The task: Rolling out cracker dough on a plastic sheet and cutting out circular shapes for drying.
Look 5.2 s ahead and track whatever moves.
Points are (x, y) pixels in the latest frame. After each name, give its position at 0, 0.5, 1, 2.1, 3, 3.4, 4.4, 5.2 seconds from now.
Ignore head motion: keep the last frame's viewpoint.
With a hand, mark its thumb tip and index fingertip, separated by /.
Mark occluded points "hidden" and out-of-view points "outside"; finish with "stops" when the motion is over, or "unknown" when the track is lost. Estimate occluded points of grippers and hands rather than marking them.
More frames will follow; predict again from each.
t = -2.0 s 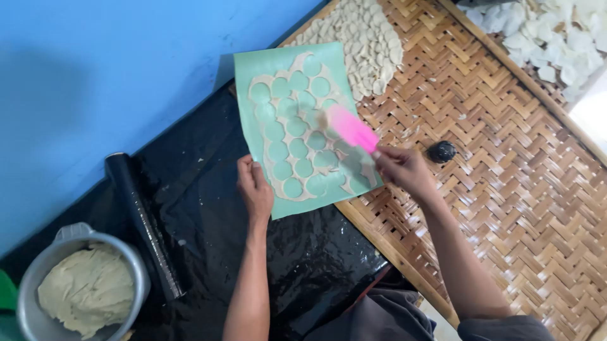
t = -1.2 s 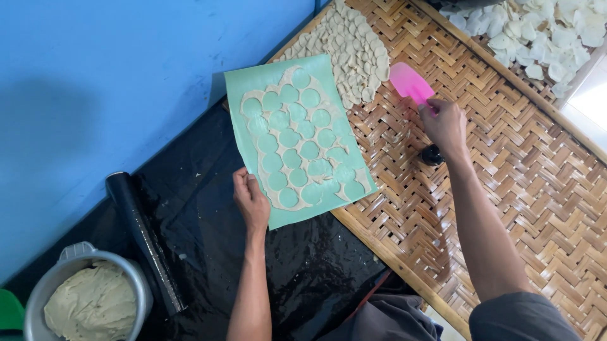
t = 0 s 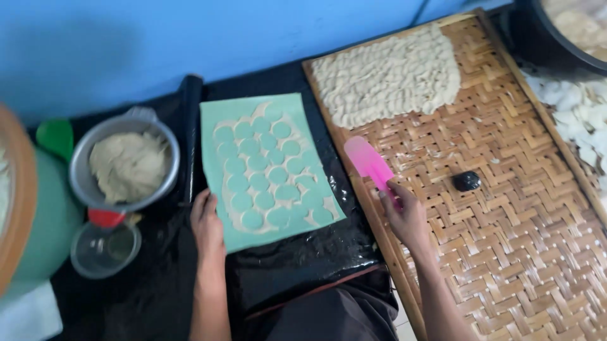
green plastic sheet: (267, 170) (265, 167) (266, 158) (266, 158) (266, 158) (266, 158) (271, 156) (272, 156)
pink spatula: (377, 170) (355, 198) (331, 232) (362, 208) (328, 184) (331, 181) (290, 223) (320, 205)
left hand: (212, 197)/(217, 190) (248, 247)/(216, 227) (259, 247)/(219, 222) (247, 238)/(226, 217) (256, 243)/(228, 215) stops
right hand: (384, 193)/(391, 182) (364, 219)/(366, 204) (343, 257)/(343, 243) (378, 226)/(377, 215) (348, 214)/(336, 192) (345, 206)/(344, 192) (332, 240)/(307, 218) (340, 212)/(337, 201)

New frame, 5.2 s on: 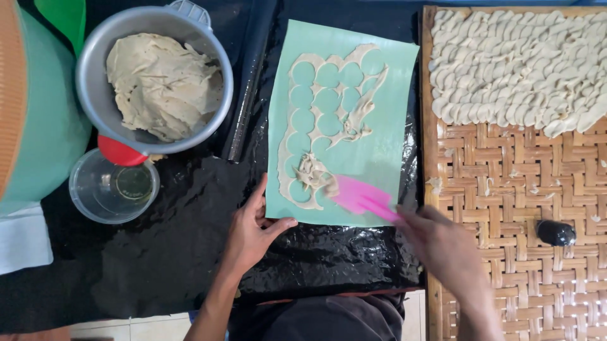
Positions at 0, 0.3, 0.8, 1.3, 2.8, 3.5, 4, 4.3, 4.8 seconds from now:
green plastic sheet: (340, 126) (341, 124) (341, 124) (341, 124) (338, 131) (334, 148) stops
pink spatula: (374, 202) (343, 191) (357, 184) (377, 201) (414, 158) (370, 168) (375, 193) (420, 128) (363, 104)
thin sheet of dough scraps: (327, 128) (325, 124) (333, 113) (334, 112) (335, 116) (328, 134) (323, 146) stops
left hand: (292, 220)/(265, 173) (291, 220)/(264, 173) (292, 218)/(265, 172) (292, 216)/(267, 170) (274, 203)/(262, 172) (261, 206)/(254, 180) (261, 206)/(253, 180) (263, 210)/(256, 181) (263, 211)/(255, 181)
right hand: (397, 222)/(396, 204) (370, 206)/(370, 203) (391, 207)/(372, 228) (419, 235)/(407, 230) (429, 207)/(409, 202) (389, 205)/(389, 177) (399, 231)/(402, 209) (426, 167)/(433, 142) (382, 137)/(379, 111)

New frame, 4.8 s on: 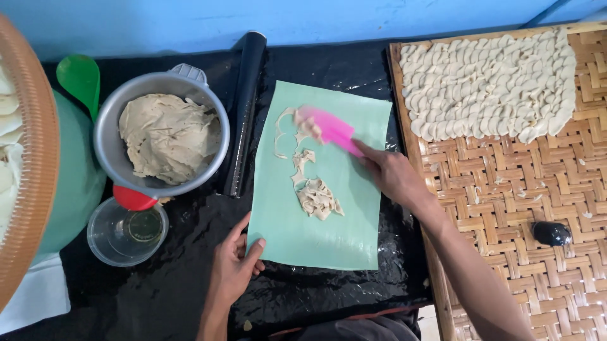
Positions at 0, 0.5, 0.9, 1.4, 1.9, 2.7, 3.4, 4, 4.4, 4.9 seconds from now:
green plastic sheet: (320, 177) (323, 178) (331, 179) (329, 177) (332, 174) (335, 174) (336, 173) (332, 168) stops
pink spatula: (340, 134) (366, 161) (323, 149) (359, 214) (397, 227) (346, 227) (348, 228) (438, 178) (445, 162) (443, 162)
black rolling pin: (243, 116) (243, 116) (243, 116) (243, 116) (243, 116) (243, 116) (243, 116) (243, 116) (253, 133) (325, 195)
thin sheet of dough scraps: (311, 175) (318, 195) (323, 195) (328, 201) (337, 203) (329, 197) (342, 190) (338, 198) stops
left hand: (263, 240)/(253, 214) (265, 240)/(256, 213) (273, 239)/(264, 212) (269, 240)/(259, 215) (279, 244)/(267, 220) (288, 248)/(271, 223) (289, 246)/(273, 221) (268, 183)/(242, 156) (263, 177)/(224, 145) (291, 208)/(298, 178)
right hand: (362, 161)/(355, 139) (399, 194)/(384, 172) (348, 158)/(337, 147) (410, 223)/(379, 209) (410, 281)/(411, 249) (364, 285)/(365, 243) (362, 279)/(360, 259) (435, 226)/(444, 208) (430, 210)/(451, 188) (385, 179)/(390, 161)

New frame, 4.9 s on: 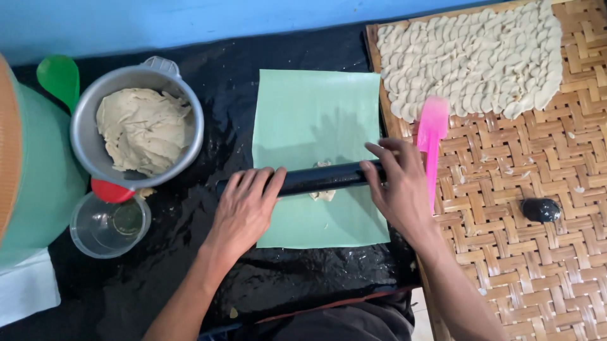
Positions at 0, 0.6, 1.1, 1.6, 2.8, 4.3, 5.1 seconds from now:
green plastic sheet: (320, 156) (320, 156) (320, 156) (320, 156) (320, 156) (314, 166) (308, 166)
black rolling pin: (308, 180) (306, 185) (310, 208) (308, 181) (306, 217) (299, 164) (302, 210)
left hand: (275, 196)/(280, 165) (296, 216)/(287, 176) (300, 226)/(292, 193) (302, 198)/(294, 169) (295, 235)/(290, 207) (301, 183)/(294, 152) (314, 215)/(293, 177)
right hand: (367, 161)/(372, 143) (352, 191)/(367, 159) (359, 236)/(358, 211) (349, 154)/(353, 143) (363, 259)/(342, 236) (334, 104)/(352, 76) (340, 201)/(347, 164)

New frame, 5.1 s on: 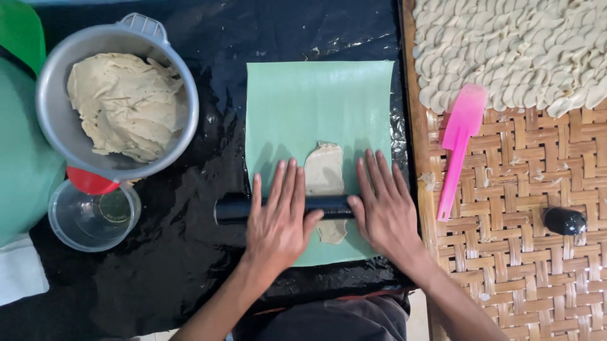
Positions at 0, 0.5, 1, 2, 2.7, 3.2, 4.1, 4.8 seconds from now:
black rolling pin: (308, 208) (307, 160) (310, 210) (310, 193) (308, 167) (307, 202) (307, 192) (306, 147)
left hand: (320, 213)/(300, 170) (317, 130)/(290, 84) (297, 229)/(296, 195) (306, 200)/(293, 164) (311, 126)/(281, 83) (291, 222)/(288, 198) (299, 214)/(286, 178) (310, 116)/(281, 72)
right hand: (350, 199)/(362, 159) (358, 109)/(374, 76) (354, 232)/(374, 196) (354, 193)/(363, 157) (353, 115)/(370, 81) (348, 219)/(370, 179) (344, 204)/(371, 163) (347, 104)/(357, 67)

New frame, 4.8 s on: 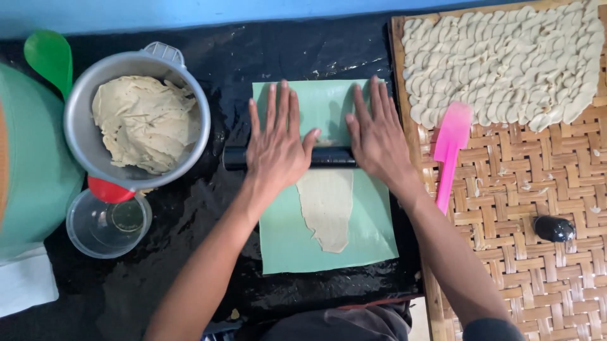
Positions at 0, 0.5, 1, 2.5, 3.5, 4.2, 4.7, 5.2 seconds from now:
green plastic sheet: (321, 174) (320, 194) (318, 199) (318, 199) (318, 199) (325, 192) (325, 201) (325, 201)
pink spatula: (450, 154) (450, 154) (450, 154) (450, 154) (450, 154) (450, 154) (445, 150) (314, 184)
black rolling pin: (313, 157) (314, 165) (307, 181) (311, 133) (313, 172) (311, 206) (227, 161) (218, 180)
left hand: (317, 128)/(292, 91) (315, 168)/(305, 146) (298, 199)/(299, 170) (319, 153)/(305, 106) (317, 184)/(298, 144) (306, 222)/(299, 196) (235, 179)/(209, 161) (296, 234)/(288, 210)
right hand: (351, 117)/(359, 86) (347, 110)/(349, 95) (352, 186)/(358, 155) (360, 113)/(368, 83) (360, 184)/(370, 149) (352, 107)/(350, 89) (433, 174)/(456, 166) (321, 228)/(323, 202)

